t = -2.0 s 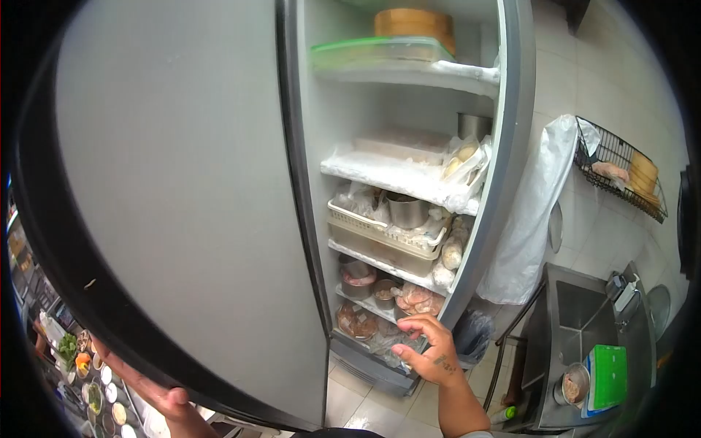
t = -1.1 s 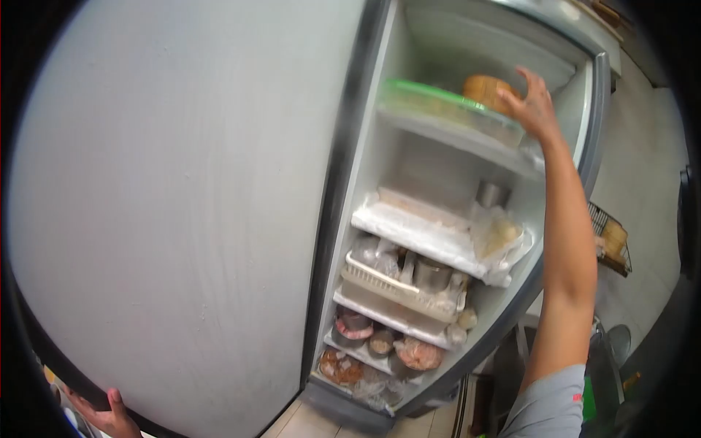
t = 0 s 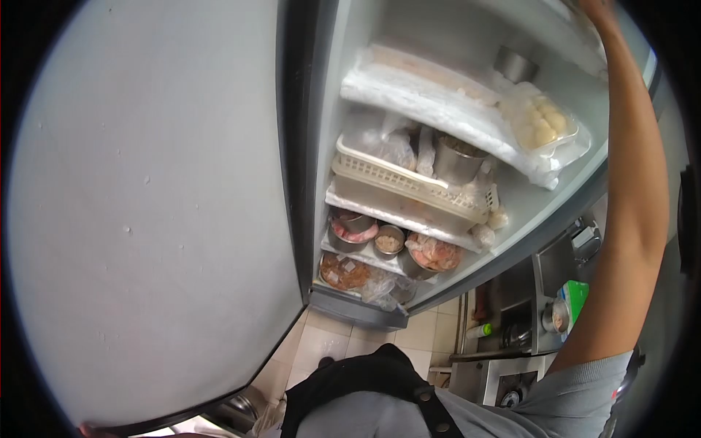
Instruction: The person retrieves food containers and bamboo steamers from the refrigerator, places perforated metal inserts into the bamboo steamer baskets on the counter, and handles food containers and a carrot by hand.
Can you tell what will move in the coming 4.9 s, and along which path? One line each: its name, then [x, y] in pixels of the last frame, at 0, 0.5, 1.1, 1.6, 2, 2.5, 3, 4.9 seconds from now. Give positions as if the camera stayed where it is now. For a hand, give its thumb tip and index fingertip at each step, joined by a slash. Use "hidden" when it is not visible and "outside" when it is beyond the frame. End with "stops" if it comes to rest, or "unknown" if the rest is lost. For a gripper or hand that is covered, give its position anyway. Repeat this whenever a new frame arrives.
gray refrigerator door: [153, 219] [142, 208] [120, 223] [107, 252] [120, 267] [224, 281] [146, 278] [151, 251]

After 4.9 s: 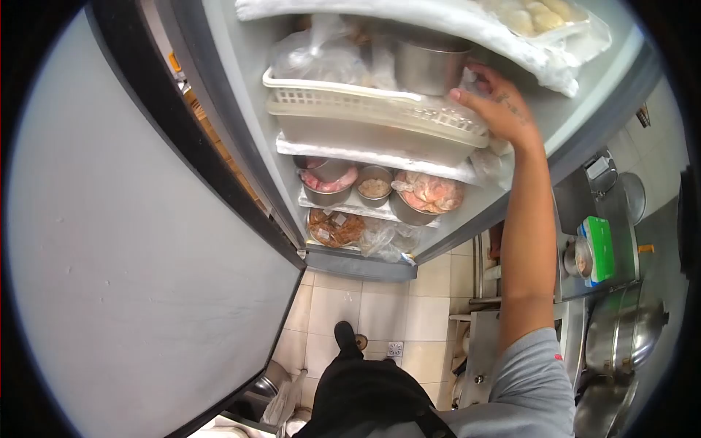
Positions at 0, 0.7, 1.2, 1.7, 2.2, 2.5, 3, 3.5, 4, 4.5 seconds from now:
gray refrigerator door: [137, 252] [117, 259] [105, 273] [522, 375] [371, 177] [283, 239] stops
right hand: [457, 93]/[476, 67] [412, 339]/[413, 330] [409, 394]/[408, 385] [406, 404]/[414, 370] [445, 275]/[471, 253] [418, 287]/[432, 277] [234, 307]/[239, 299] [202, 428]/[203, 421] [214, 426]/[216, 418] [219, 429]/[223, 420]

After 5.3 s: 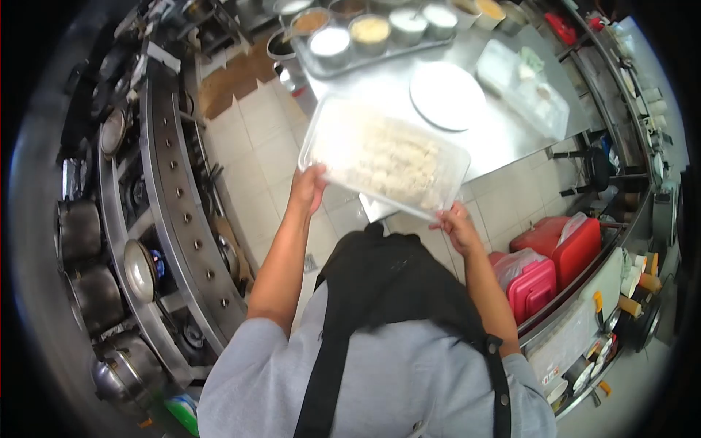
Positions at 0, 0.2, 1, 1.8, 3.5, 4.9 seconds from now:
gray refrigerator door: outside outside outside outside [164, 422] [164, 422]
clear lidded container of pale dumplings: [383, 157] [397, 164] [449, 144] [274, 377] outside hidden
left hand: [322, 164]/[323, 145] [333, 165]/[335, 149] [390, 111]/[428, 117] [288, 366]/[310, 372] unknown
right hand: [439, 209]/[435, 198] [445, 216]/[438, 201] [425, 310]/[454, 283] outside [186, 371]/[190, 371] [208, 370]/[212, 371]

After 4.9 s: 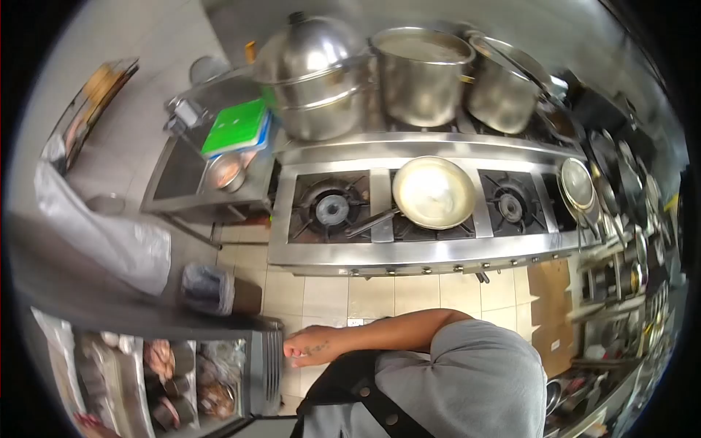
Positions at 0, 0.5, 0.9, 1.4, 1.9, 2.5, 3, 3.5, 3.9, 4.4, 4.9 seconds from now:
gray refrigerator door: [257, 430] [257, 430] outside hidden outside hidden hidden hidden hidden hidden hidden

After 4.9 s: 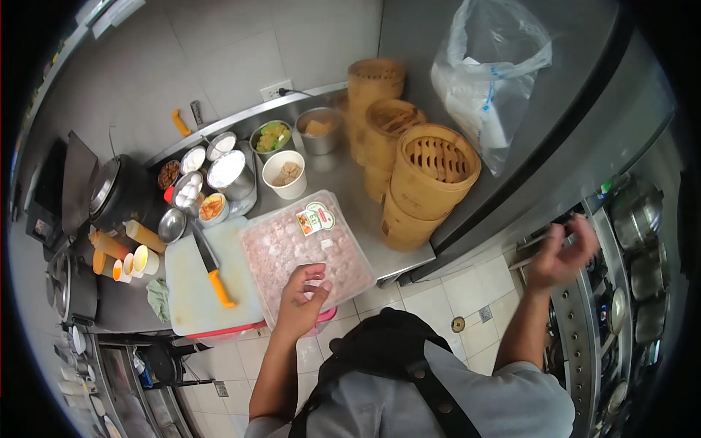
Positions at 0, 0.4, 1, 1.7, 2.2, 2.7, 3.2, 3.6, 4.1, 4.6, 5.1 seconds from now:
gray refrigerator door: [597, 164] [597, 164] [597, 164] [615, 137] [627, 178] [594, 437] hidden hidden hidden hidden hidden
left hand: [329, 283]/[323, 266] [397, 259]/[383, 245] [519, 297]/[496, 292] [613, 397]/[610, 398] [655, 334]/[664, 330] unknown
right hand: [557, 222]/[578, 216] [631, 180]/[625, 177] [620, 156]/[610, 147] [627, 171]/[611, 157] [652, 221]/[645, 219] unknown

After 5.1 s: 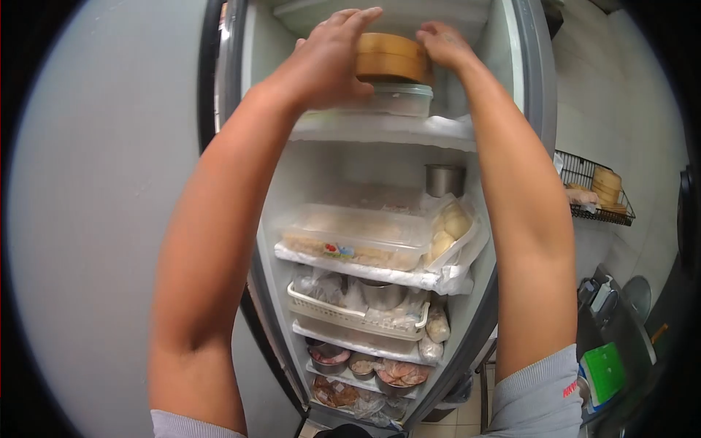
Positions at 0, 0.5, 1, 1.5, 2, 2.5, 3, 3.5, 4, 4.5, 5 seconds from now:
wide bamboo steamer with dumplings and carrot slices: [391, 59] [388, 60] [293, 31] [249, 260] [238, 342] [236, 379] [281, 377] [292, 381] [247, 361] [245, 359] [255, 169]
stack of small bamboo steamers with dumplings: hidden hidden [393, 62] [375, 52] [379, 36] [330, 20] [350, 297] [346, 179] [363, 46] [365, 57] [365, 57]
left hand: [367, 86]/[372, 12] [349, 61]/[364, 28] [261, 54]/[242, 21] [256, 270]/[214, 244] [277, 350]/[233, 335] [272, 378]/[240, 370] [307, 377]/[276, 363] [310, 381]/[283, 366] [272, 367]/[235, 354] [265, 364]/[225, 347] [271, 174]/[231, 106]
right hand: [417, 29]/[424, 25] [403, 61]/[407, 42] [387, 68]/[406, 34] [376, 58]/[399, 28] [382, 38]/[411, 7] [362, 21]/outside [368, 401]/[464, 362] [395, 281]/[483, 143] [362, 47]/[394, 17] [340, 71]/[375, 13] [355, 220]/[324, 90]

